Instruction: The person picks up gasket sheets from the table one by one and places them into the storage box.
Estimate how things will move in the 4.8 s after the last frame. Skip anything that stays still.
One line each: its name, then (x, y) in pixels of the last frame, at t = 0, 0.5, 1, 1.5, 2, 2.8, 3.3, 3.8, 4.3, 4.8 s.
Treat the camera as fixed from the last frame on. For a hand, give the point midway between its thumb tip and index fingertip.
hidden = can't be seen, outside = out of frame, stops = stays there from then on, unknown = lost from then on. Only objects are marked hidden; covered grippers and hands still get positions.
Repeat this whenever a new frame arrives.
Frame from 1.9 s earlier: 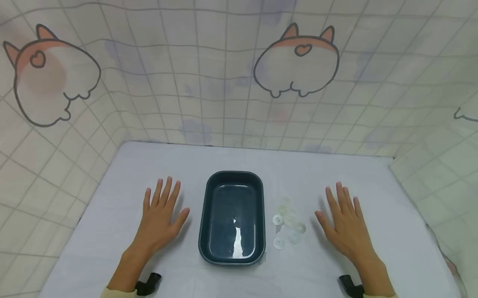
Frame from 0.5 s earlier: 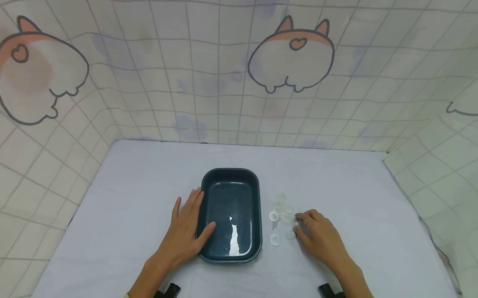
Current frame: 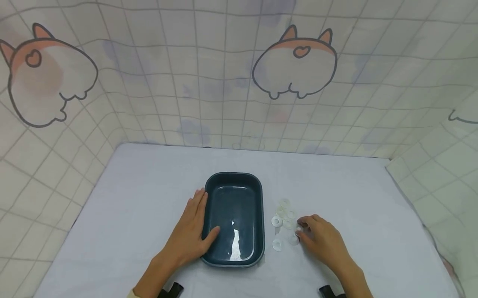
silver metal washer: (300, 228) (299, 228) (297, 228) (296, 227) (295, 228) (298, 229) (297, 225) (297, 223) (292, 216) (284, 213)
right hand: (295, 226) (295, 225) (297, 227) (296, 227) (296, 229) (295, 226) (294, 222) (292, 220) (288, 214) (282, 211)

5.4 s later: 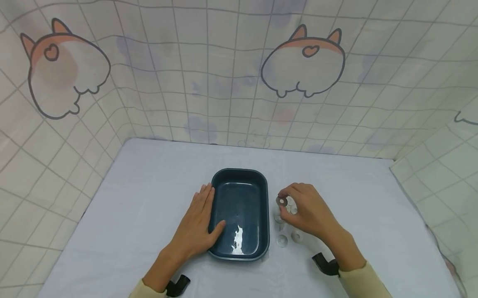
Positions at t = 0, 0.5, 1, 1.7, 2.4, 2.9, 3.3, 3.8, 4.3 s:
silver metal washer: (282, 201) (272, 196) (261, 194) (251, 193) (248, 195) (243, 204) stops
right hand: (278, 201) (268, 196) (257, 194) (251, 193) (248, 193) (246, 191) (254, 194) (263, 200) (280, 211)

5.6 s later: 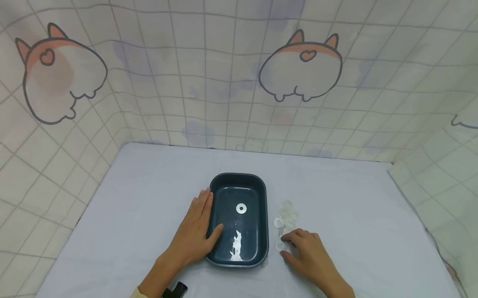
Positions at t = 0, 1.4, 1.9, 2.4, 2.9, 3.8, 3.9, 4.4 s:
silver metal washer: (281, 246) (277, 245) (277, 244) (278, 244) (278, 241) (280, 230) (280, 227) (279, 221)
right hand: (280, 242) (280, 242) (280, 244) (279, 241) (278, 239) (279, 227) (279, 226) (277, 220)

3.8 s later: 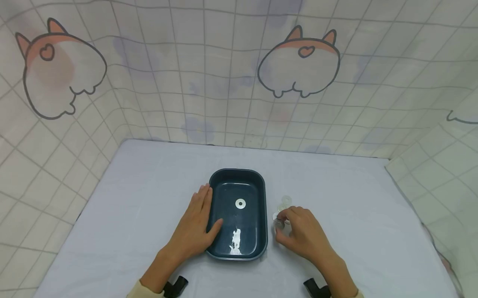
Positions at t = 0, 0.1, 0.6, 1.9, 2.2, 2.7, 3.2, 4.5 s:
silver metal washer: (279, 224) (278, 222) (277, 216) (261, 204) (257, 201) (253, 202) (246, 200) (239, 211)
right hand: (277, 222) (277, 221) (275, 215) (259, 203) (256, 201) (251, 201) (244, 200) (250, 199)

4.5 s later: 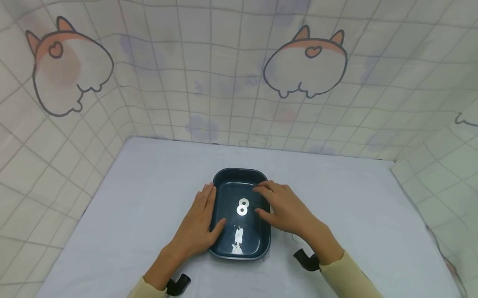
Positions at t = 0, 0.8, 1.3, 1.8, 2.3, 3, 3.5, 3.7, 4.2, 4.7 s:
right hand: (253, 199) (280, 215) (288, 224) (290, 231) (291, 234) stops

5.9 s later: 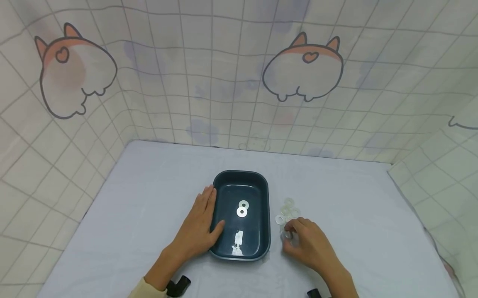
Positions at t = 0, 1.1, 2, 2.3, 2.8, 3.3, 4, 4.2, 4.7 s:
silver metal washer: (286, 236) (282, 222) (267, 213) (263, 210) (253, 208) (249, 208) (248, 220) stops
right hand: (284, 232) (278, 220) (266, 212) (261, 209) (251, 207) (247, 207) (247, 204) (254, 200) (273, 201)

